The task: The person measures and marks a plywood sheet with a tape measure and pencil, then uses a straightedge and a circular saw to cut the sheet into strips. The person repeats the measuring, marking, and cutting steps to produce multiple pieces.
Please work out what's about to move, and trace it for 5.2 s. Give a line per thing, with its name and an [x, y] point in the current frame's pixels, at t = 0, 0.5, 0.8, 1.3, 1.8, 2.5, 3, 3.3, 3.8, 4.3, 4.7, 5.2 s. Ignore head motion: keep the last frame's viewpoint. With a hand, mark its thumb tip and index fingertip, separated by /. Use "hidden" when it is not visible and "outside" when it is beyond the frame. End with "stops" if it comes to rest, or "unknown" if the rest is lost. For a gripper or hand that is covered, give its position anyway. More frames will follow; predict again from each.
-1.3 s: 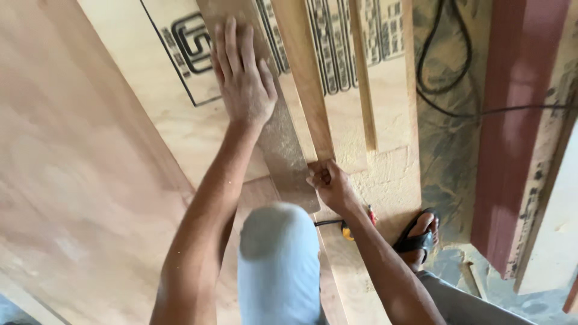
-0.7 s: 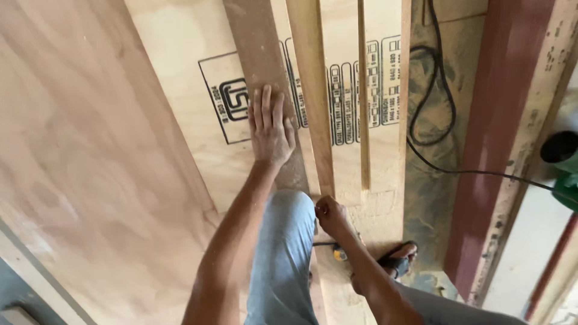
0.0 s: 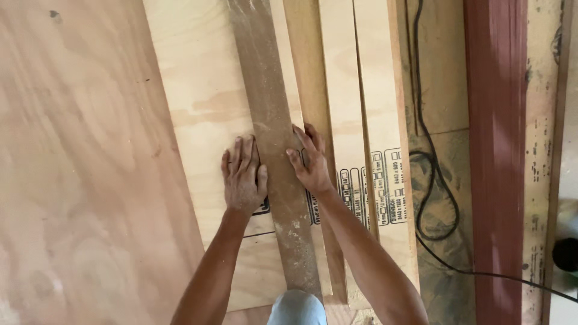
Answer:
long brown straightedge: [275, 149] [278, 152] [277, 154] [275, 158] [265, 160] [273, 182] [271, 188] [272, 185] [269, 176] [271, 180] [267, 175] [267, 173]
green circular saw: [569, 257] [569, 257] [569, 257] [569, 257] [569, 257] [577, 243] [565, 230] [538, 233] outside outside outside outside
left hand: [262, 168]/[252, 144] [261, 165]/[253, 142] [261, 166]/[252, 143] [259, 169]/[251, 145] [287, 186]/[278, 162] [289, 201]/[282, 174] [289, 202]/[280, 176] [288, 201]/[280, 175] [291, 207]/[285, 182] stops
right hand: [288, 152]/[296, 129] [287, 151]/[295, 128] [286, 151]/[295, 128] [284, 153]/[293, 128] [418, 232]/[410, 222] outside outside outside outside outside outside outside/[359, 324]

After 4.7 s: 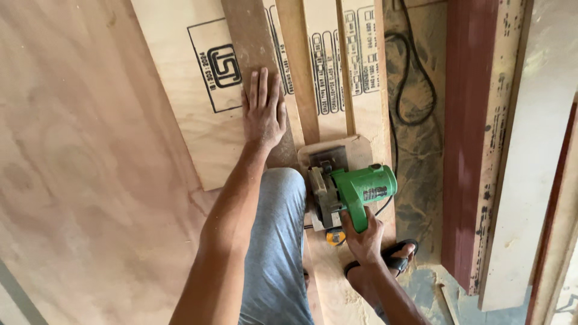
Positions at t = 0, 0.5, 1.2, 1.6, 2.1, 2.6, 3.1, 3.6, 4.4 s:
long brown straightedge: [257, 65] [257, 63] [256, 62] [254, 59] [253, 57] [255, 54] [256, 51] [257, 50] [253, 27]
green circular saw: [347, 186] [345, 179] [338, 162] [335, 142] [328, 99] [323, 59] [321, 54] [334, 95] [324, 29]
left hand: [282, 102]/[276, 74] [283, 103]/[276, 74] [282, 105]/[275, 76] [283, 103]/[275, 75] [282, 103]/[275, 73] [282, 99]/[275, 70] [269, 46]/[261, 14] [263, 5]/outside [265, 9]/outside
right hand: [344, 212]/[350, 213] [344, 203]/[350, 204] [339, 184]/[344, 186] [336, 162]/[342, 168] [329, 120]/[337, 126] [324, 82]/[330, 87] [323, 84]/[326, 87] [335, 133]/[337, 132] [326, 72]/[330, 81]

